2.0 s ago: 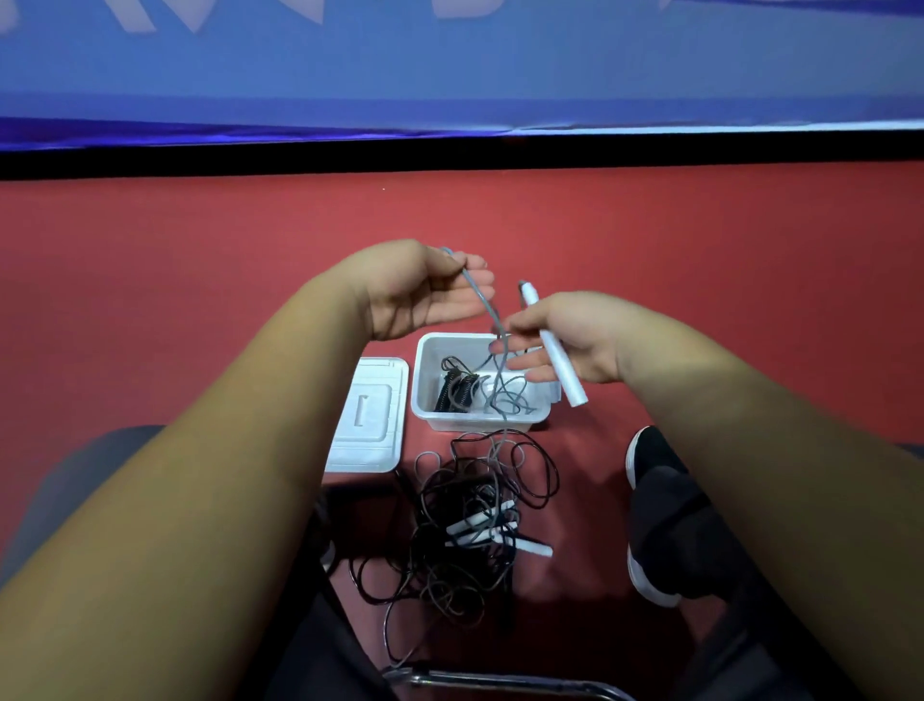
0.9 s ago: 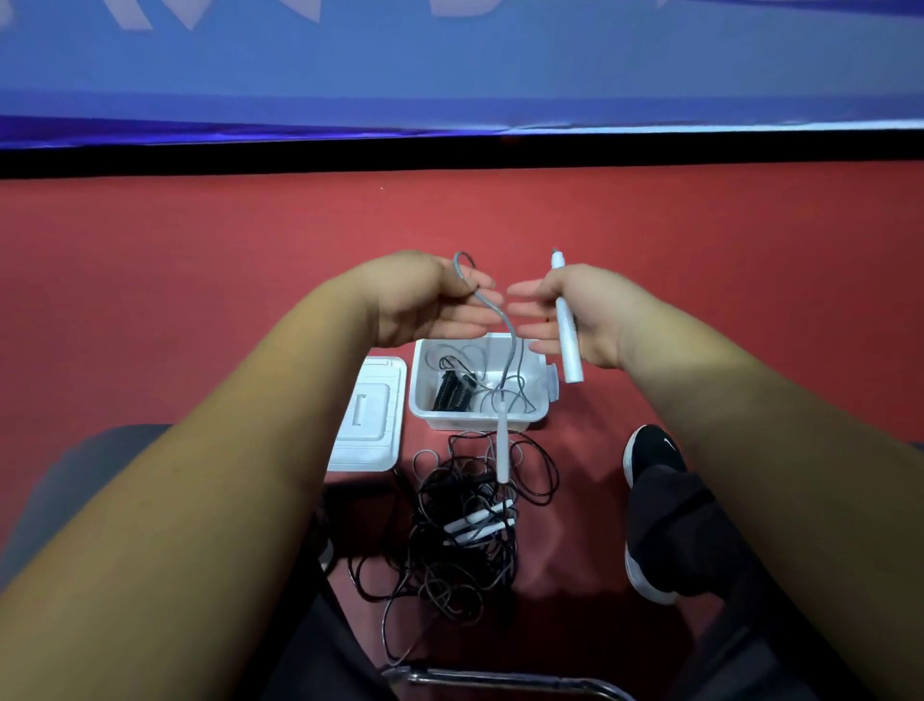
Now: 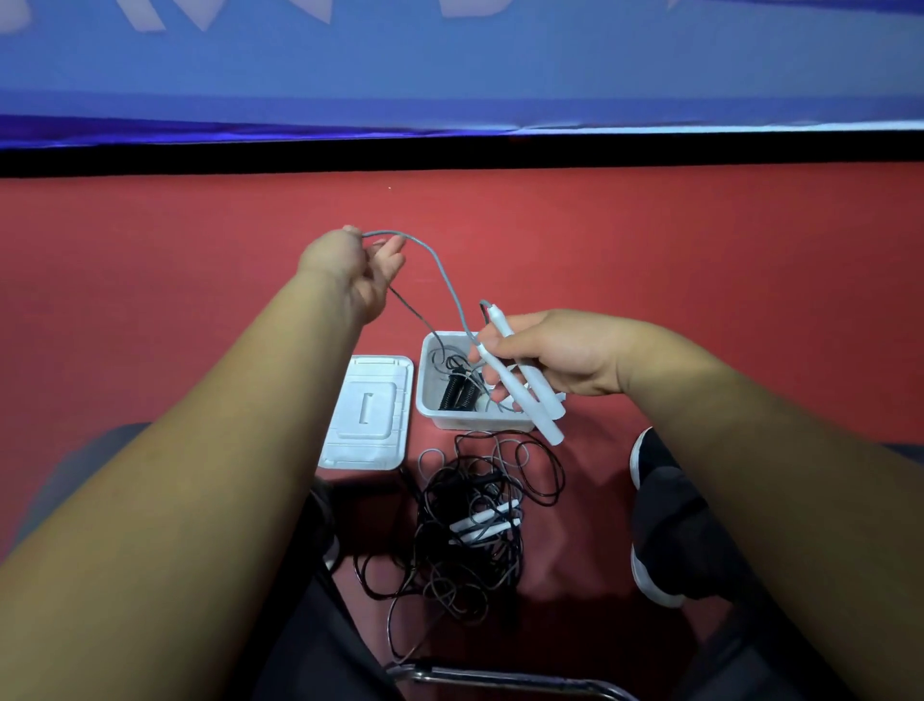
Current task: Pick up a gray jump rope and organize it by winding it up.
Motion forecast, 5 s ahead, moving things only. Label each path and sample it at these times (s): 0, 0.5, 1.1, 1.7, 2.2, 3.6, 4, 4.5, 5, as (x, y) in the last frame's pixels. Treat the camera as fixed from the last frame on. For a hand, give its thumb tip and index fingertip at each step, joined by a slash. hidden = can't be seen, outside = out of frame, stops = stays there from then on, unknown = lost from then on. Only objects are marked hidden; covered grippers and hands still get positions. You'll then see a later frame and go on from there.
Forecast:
gray jump rope with white handles: (520, 376) (533, 361) (536, 347) (525, 330) (517, 276) (513, 292) (512, 291) (522, 265) (595, 189)
left hand: (356, 236)/(367, 232) (449, 299)/(477, 290) (486, 299)/(484, 299) (481, 291)/(495, 292) (474, 258)/(479, 251) (484, 253)/(442, 233) (481, 245)/(439, 231) (421, 185)/(448, 230) (494, 302)/(522, 311)
right hand: (486, 349)/(475, 363) (498, 319)/(490, 338) (490, 346)/(502, 342) (497, 351)/(507, 348) (506, 296)/(510, 300) (485, 325)/(492, 324) (498, 324)/(477, 317) (495, 299)/(485, 285) (551, 198)/(537, 191)

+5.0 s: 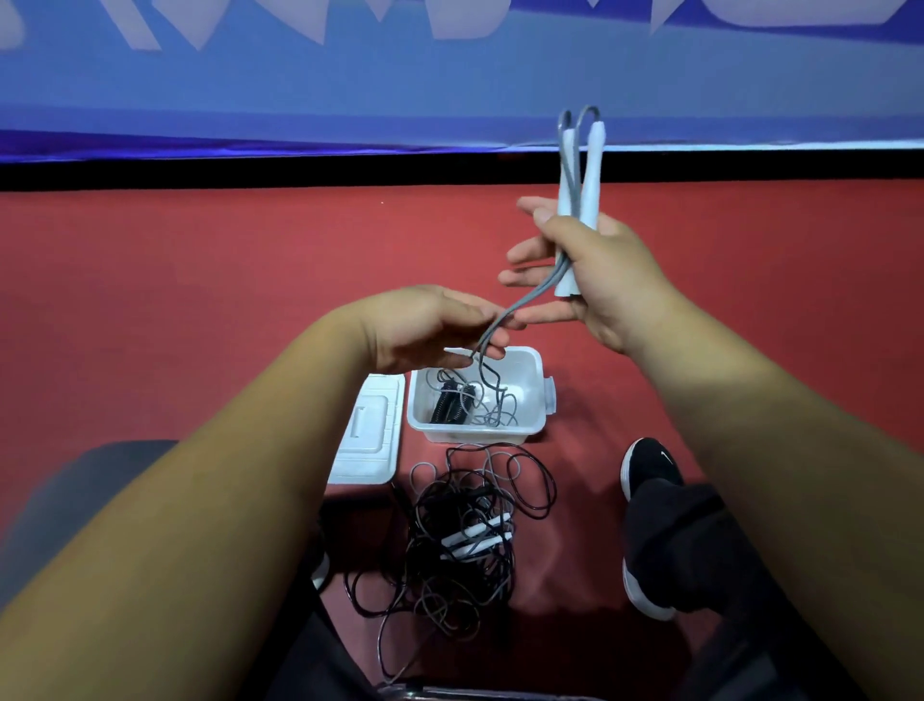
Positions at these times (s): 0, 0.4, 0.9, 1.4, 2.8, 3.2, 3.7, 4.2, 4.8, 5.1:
gray jump rope with white handles: (577, 210) (569, 221) (503, 280) (469, 385) (531, 270) (532, 145) hidden hidden (495, 168) (477, 216)
left hand: (482, 318)/(509, 327) (468, 370)/(485, 359) (446, 287)/(448, 289) (476, 315)/(495, 287) (443, 326)/(461, 311) (421, 183)/(435, 165) unknown
right hand: (535, 218)/(522, 211) (531, 234)/(522, 227) (480, 317)/(473, 330) (482, 440)/(455, 427) (501, 297)/(499, 297) (495, 183)/(493, 173) unknown

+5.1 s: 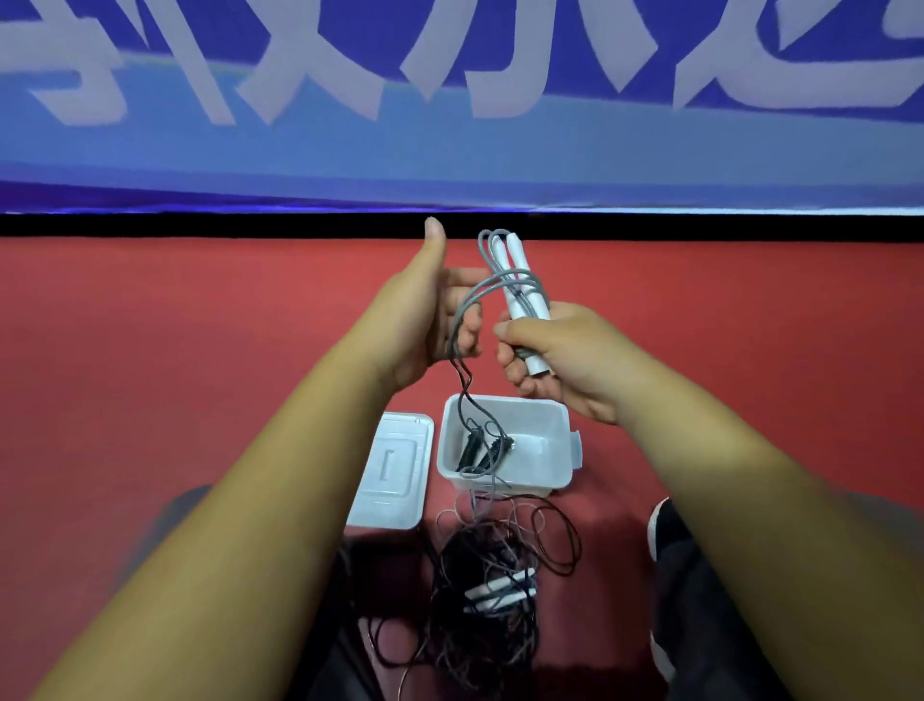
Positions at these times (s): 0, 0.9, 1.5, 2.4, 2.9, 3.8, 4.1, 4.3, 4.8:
gray jump rope with white handles: (521, 301) (507, 332) (511, 311) (553, 300) (526, 302) (489, 386) (486, 387) (496, 390) (517, 345)
left hand: (443, 222)/(497, 289) (483, 276)/(468, 310) (463, 256)/(478, 299) (491, 334)/(495, 342) (476, 355)/(485, 370) (489, 339)/(493, 338) (482, 338)/(488, 327) (484, 344)/(495, 331) (464, 363)/(472, 352)
right hand: (493, 333)/(496, 329) (483, 366)/(486, 362) (503, 342)/(489, 329) (537, 287)/(531, 309) (510, 305)/(513, 332) (504, 426)/(501, 435) (489, 430)/(516, 432) (493, 420)/(509, 420) (500, 319)/(517, 366)

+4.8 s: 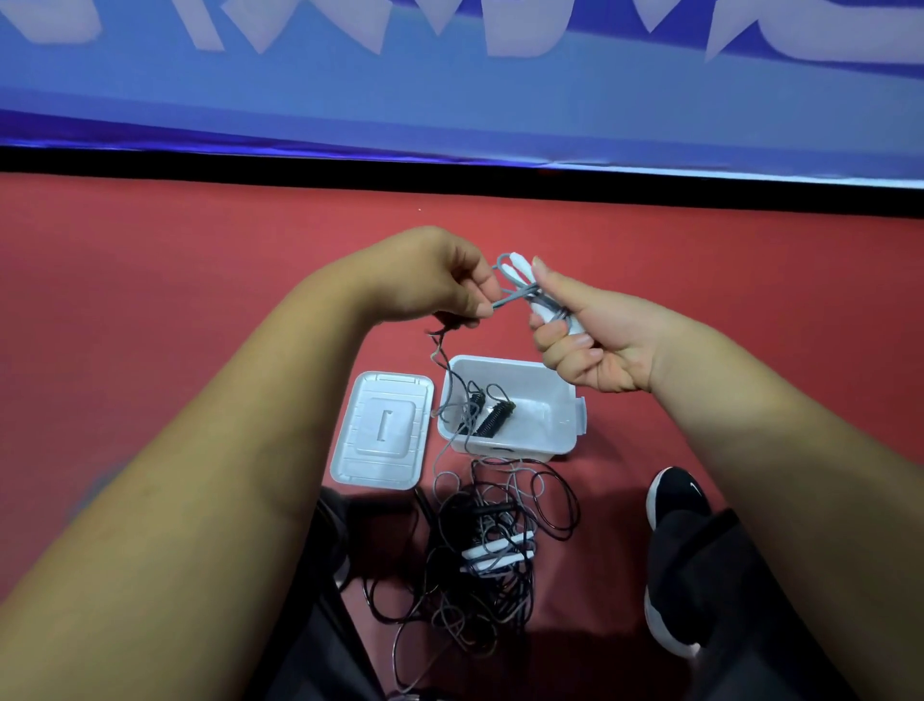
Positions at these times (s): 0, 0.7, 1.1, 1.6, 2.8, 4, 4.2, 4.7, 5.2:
gray jump rope with white handles: (541, 296) (561, 271) (569, 266) (575, 261) (583, 270) (564, 259) (551, 268) (518, 324) (511, 371)
left hand: (481, 314)/(489, 302) (491, 342)/(492, 329) (497, 303)/(493, 301) (499, 331)/(503, 322) (484, 324)/(502, 320) (494, 302)/(484, 316) (494, 293)/(483, 312) (485, 303)/(506, 300) (499, 326)/(516, 312)
right hand: (526, 264)/(539, 320) (552, 277)/(553, 281) (554, 276)/(550, 278) (562, 241)/(555, 271) (592, 281)/(554, 281) (551, 256)/(545, 272) (541, 275)/(519, 304) (534, 366)/(499, 353) (518, 412)/(522, 407)

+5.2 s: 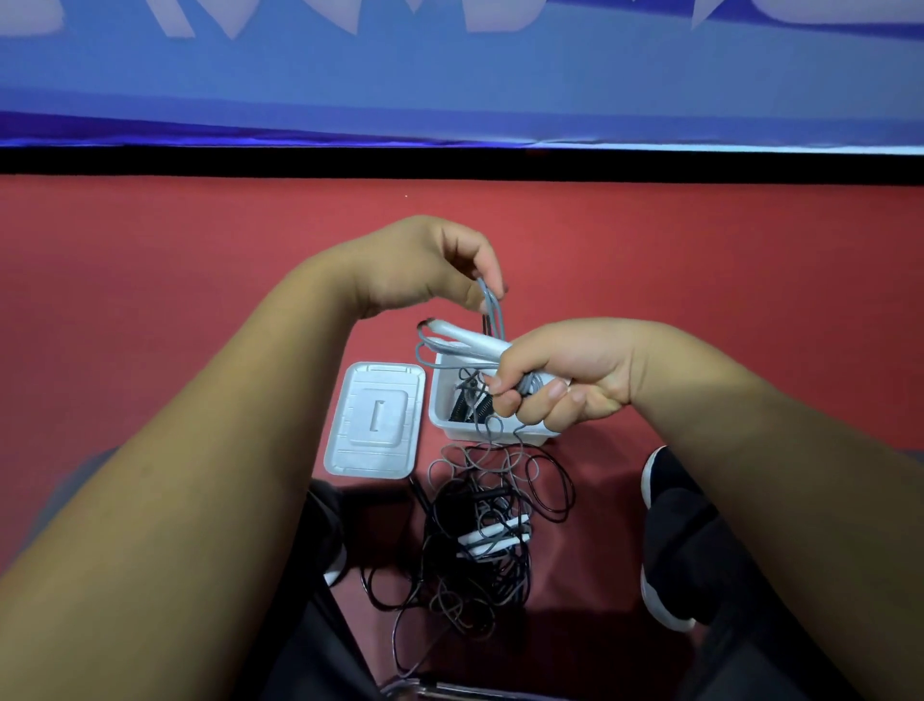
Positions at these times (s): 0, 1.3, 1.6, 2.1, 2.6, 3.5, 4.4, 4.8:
gray jump rope with white handles: (491, 354) (547, 269) (545, 259) (564, 256) (538, 254) (493, 356) (526, 284) (554, 269)
left hand: (477, 309)/(492, 294) (495, 262)/(496, 275) (482, 319)/(481, 310) (461, 327)/(474, 324) (456, 292)/(450, 306) (478, 283)/(487, 267) (450, 332)/(458, 312) (489, 272)/(488, 274)
right hand: (500, 396)/(504, 391) (536, 246)/(515, 281) (533, 238)/(526, 268) (551, 234)/(544, 265) (526, 248)/(490, 290) (497, 382)/(502, 395) (503, 268)/(520, 301) (548, 234)/(543, 281)

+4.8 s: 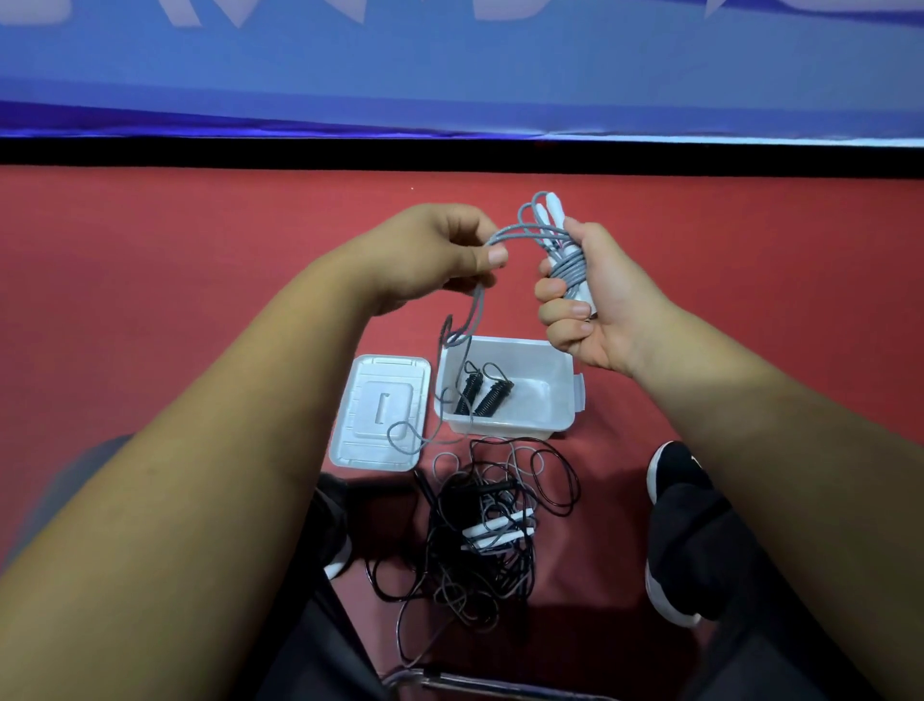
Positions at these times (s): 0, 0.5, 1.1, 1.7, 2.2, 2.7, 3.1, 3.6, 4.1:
gray jump rope with white handles: (564, 259) (571, 248) (575, 230) (547, 259) (517, 304) (509, 339) (520, 313) (538, 283) (561, 269)
left hand: (498, 262)/(497, 264) (473, 281)/(495, 273) (474, 278)/(477, 274) (467, 285)/(458, 295) (465, 278)/(489, 276) (483, 256)/(493, 249) (472, 275)/(494, 262) (480, 303)/(469, 303) (479, 303)/(496, 285)
right hand: (559, 223)/(552, 271) (561, 231)/(558, 257) (571, 200)/(567, 237) (540, 241)/(500, 290) (519, 307)/(449, 339) (502, 352)/(483, 381) (507, 320)/(516, 330) (538, 229)/(520, 290) (557, 227)/(541, 275)

